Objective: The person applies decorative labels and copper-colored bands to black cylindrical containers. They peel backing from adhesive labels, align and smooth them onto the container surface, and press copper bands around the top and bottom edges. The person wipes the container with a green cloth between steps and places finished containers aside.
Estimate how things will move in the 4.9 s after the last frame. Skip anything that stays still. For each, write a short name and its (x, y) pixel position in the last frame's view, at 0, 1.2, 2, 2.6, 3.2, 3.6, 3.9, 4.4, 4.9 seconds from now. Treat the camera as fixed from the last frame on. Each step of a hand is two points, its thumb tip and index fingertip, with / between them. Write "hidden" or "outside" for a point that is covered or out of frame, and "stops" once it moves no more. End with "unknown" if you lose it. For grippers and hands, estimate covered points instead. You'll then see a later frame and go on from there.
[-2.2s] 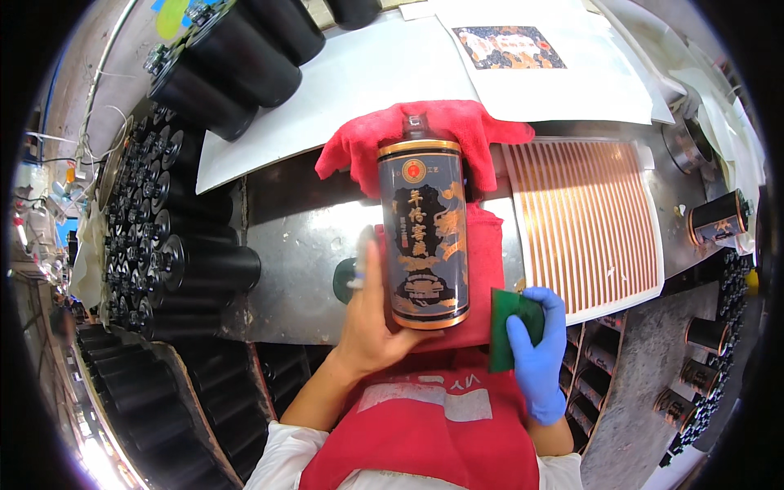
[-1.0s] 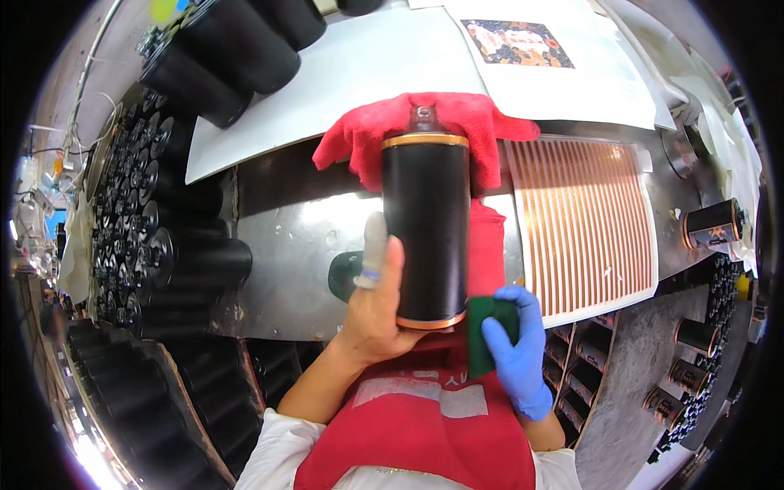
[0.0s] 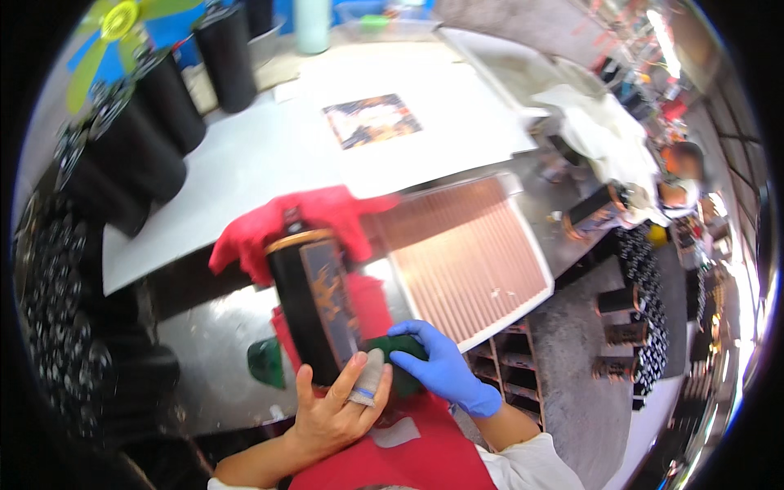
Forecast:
black bottle with label and two copper bands: (315, 304) (512, 388) hidden hidden hidden hidden hidden hidden hidden
black cylindrical bottle: hidden hidden hidden (125, 377) (339, 344) (347, 282) (306, 293) (345, 293) (374, 293)
green squeegee card: (394, 361) (576, 420) hidden hidden hidden hidden hidden hidden hidden
left hand: (368, 390)/(381, 375) (248, 325)/(242, 275) (356, 326)/(364, 302) (98, 340)/(97, 352) (297, 311)/(283, 289) (358, 313)/(289, 260) (375, 321)/(291, 258) (336, 316)/(265, 254) (370, 318)/(293, 256)
right hand: (398, 355)/(396, 329) (582, 390)/(578, 376) unknown

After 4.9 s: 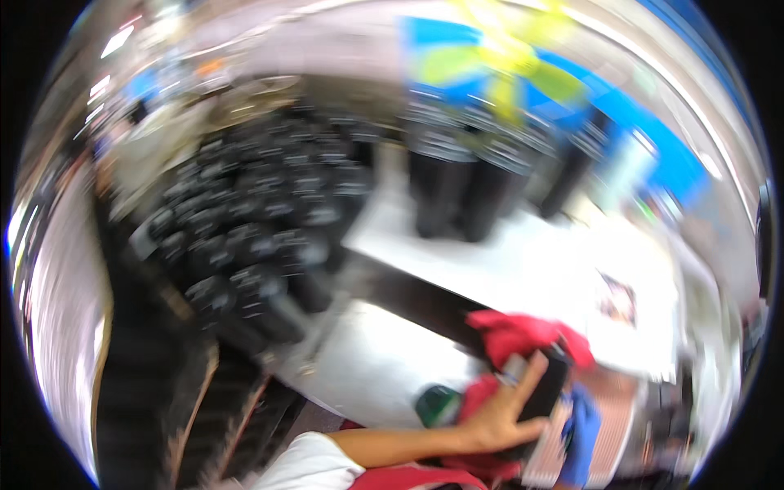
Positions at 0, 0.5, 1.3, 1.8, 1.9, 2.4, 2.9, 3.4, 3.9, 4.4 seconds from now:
black cylindrical bottle: (534, 404) (523, 397) (517, 396) (526, 398) stops
grey and copper decorative label: (616, 300) (613, 297) (614, 341) (623, 405) (612, 434) (542, 428) (535, 407) stops
green squeegee card: hidden (616, 358) (596, 401) (620, 446) (618, 465) (575, 436) (566, 419) (566, 413) (535, 471) (533, 475)
left hand: (545, 422)/(538, 356) (529, 419)/(522, 350) (521, 415)/(519, 348) (538, 420)/(523, 350) (533, 420)/(516, 352) (527, 398)/(528, 389) (520, 361)/(517, 362) (519, 351)/(517, 350) (515, 410)/(521, 360) (524, 407)/(538, 360)
right hand: (574, 395)/(572, 385) (627, 329)/(627, 308) (620, 368)/(616, 371) (628, 403)/(634, 382) (616, 432)/(620, 407) (560, 409)/(555, 387) (560, 378)/(556, 379) (561, 374)/(558, 375) (524, 439)/(527, 437) (524, 442)/(526, 442)

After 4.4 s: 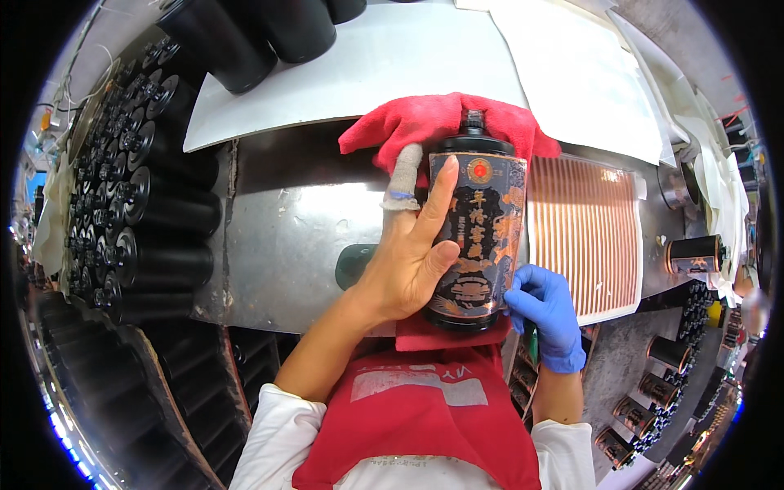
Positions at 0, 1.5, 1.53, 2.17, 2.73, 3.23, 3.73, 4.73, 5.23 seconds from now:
green squeegee card: (534, 343) (532, 327) (533, 323) (531, 257) (516, 268) (519, 273) (521, 292) (523, 328) (524, 255)
left hand: (462, 247)/(456, 166) (459, 222)/(429, 159) (456, 219)/(424, 161) (470, 195)/(437, 161) (468, 240)/(418, 171) (446, 210)/(437, 166) (470, 267)/(429, 172) (457, 219)/(403, 155) (459, 235)/(416, 164)
right hand: (503, 295)/(508, 293) (514, 272)/(507, 262) (516, 266)/(508, 253) (487, 189)/(478, 196) (488, 228)/(480, 200) (490, 209)/(479, 202) (485, 273)/(490, 219) (488, 291)/(492, 230) (509, 169)/(479, 202)

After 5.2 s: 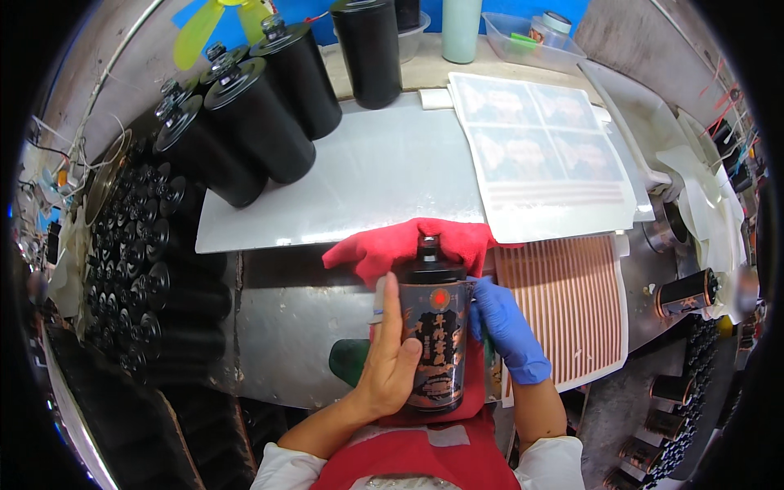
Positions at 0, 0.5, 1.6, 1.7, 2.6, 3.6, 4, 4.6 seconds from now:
green squeegee card: (488, 347) (472, 347) (497, 404) (498, 402) (459, 247) (507, 327) (489, 341) (487, 349)
rounded green squeegee card: (349, 361) (349, 361) (349, 361) (349, 361) (339, 361) (363, 330) (385, 346) (382, 361)
left hand: (422, 340)/(387, 281) (419, 340)/(380, 282) (417, 335)/(401, 270) (419, 339)/(393, 272) (344, 363)/(337, 339) (371, 312)/(359, 303) (385, 328)/(376, 318) (380, 345)/(371, 334)
right hand: (470, 275)/(450, 300) (456, 281)/(434, 305) (460, 386)/(461, 329) (464, 380)/(466, 332) (458, 262)/(440, 241) (506, 317)/(516, 291) (484, 329)/(493, 306) (487, 342)/(499, 318)

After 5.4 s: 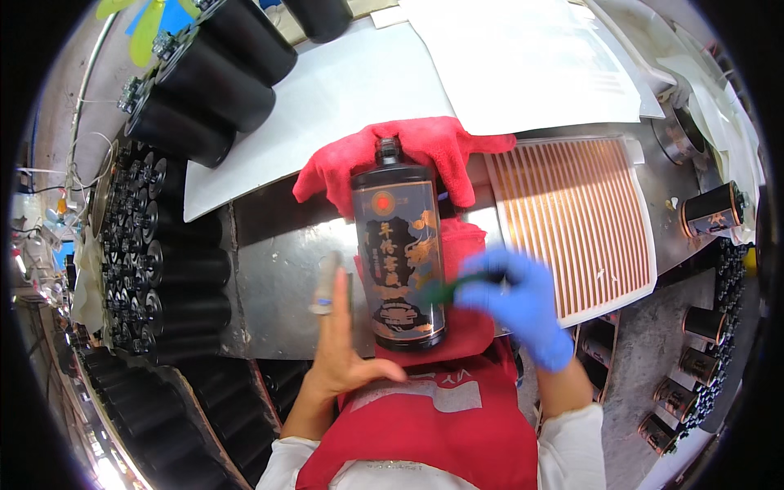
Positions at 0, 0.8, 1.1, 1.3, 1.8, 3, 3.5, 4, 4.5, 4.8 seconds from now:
black cylindrical bottle: (399, 256) (393, 253) (393, 258) (395, 256) (403, 253) (417, 256) (422, 255) (415, 254) stops
grey and copper decorative label: (401, 261) (388, 258) (388, 261) (390, 260) (401, 258) (422, 262) (429, 258) (427, 258) stops
green squeegee card: (451, 288) (446, 327) (450, 343) (477, 342) (417, 142) (433, 351) (412, 115) (504, 317) (528, 397) (552, 416)
thin copper strip: hidden hidden hidden hidden hidden hidden hidden (495, 246) (497, 261) (493, 309)
left hand: (405, 361)/(342, 270) (402, 331)/(352, 253) (391, 328)/(358, 284) (397, 336)/(427, 333) (419, 314)/(385, 259) (430, 331)/(380, 279) (436, 339)/(384, 276) (441, 328)/(379, 256) (437, 322)/(366, 252) (435, 324)/(372, 246)
right hand: (459, 295)/(462, 270) (460, 348)/(456, 344) (468, 360)/(461, 357) (484, 342)/(488, 326) (410, 158)/(405, 124) (454, 368)/(432, 360) (415, 123)/(408, 91) (548, 339)/(550, 338) (528, 353)/(532, 340) (556, 364)/(547, 351)

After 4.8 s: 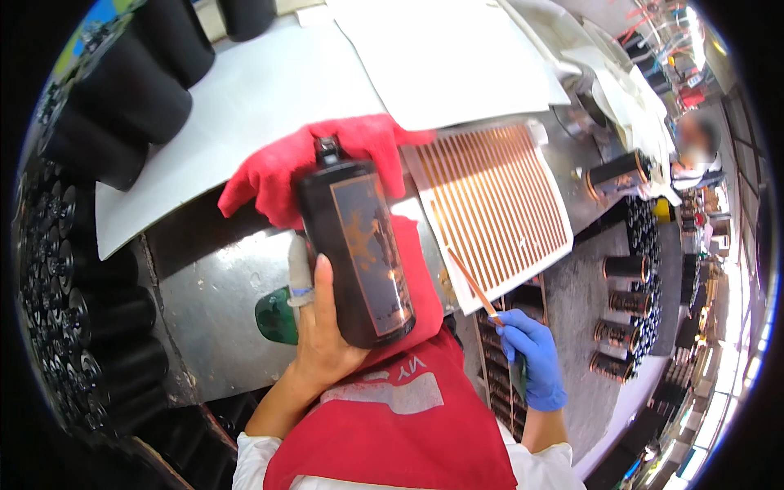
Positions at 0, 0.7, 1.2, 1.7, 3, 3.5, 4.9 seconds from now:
grey and copper decorative label: (372, 254) (356, 250) (356, 250) (356, 250) (362, 252) (362, 266) hidden
green squeegee card: (519, 374) (600, 340) (562, 230) (530, 206) (521, 204) (506, 207) (493, 224)
thin copper strip: (473, 285) (432, 472) (360, 208) (373, 157) (391, 172) (377, 172) (333, 162)
left hand: (389, 318)/(321, 252) (503, 318)/(511, 262) (326, 253)/(313, 252) (308, 197)/(304, 196) (302, 190)/(284, 199) (390, 349)/(334, 286) (411, 325)/(403, 288)
right hand: (507, 329)/(494, 320) (534, 325)/(532, 307) (514, 174)/(512, 176) (498, 152)/(500, 159) (493, 155)/(493, 163) (465, 162)/(469, 172) (438, 165)/(436, 172)

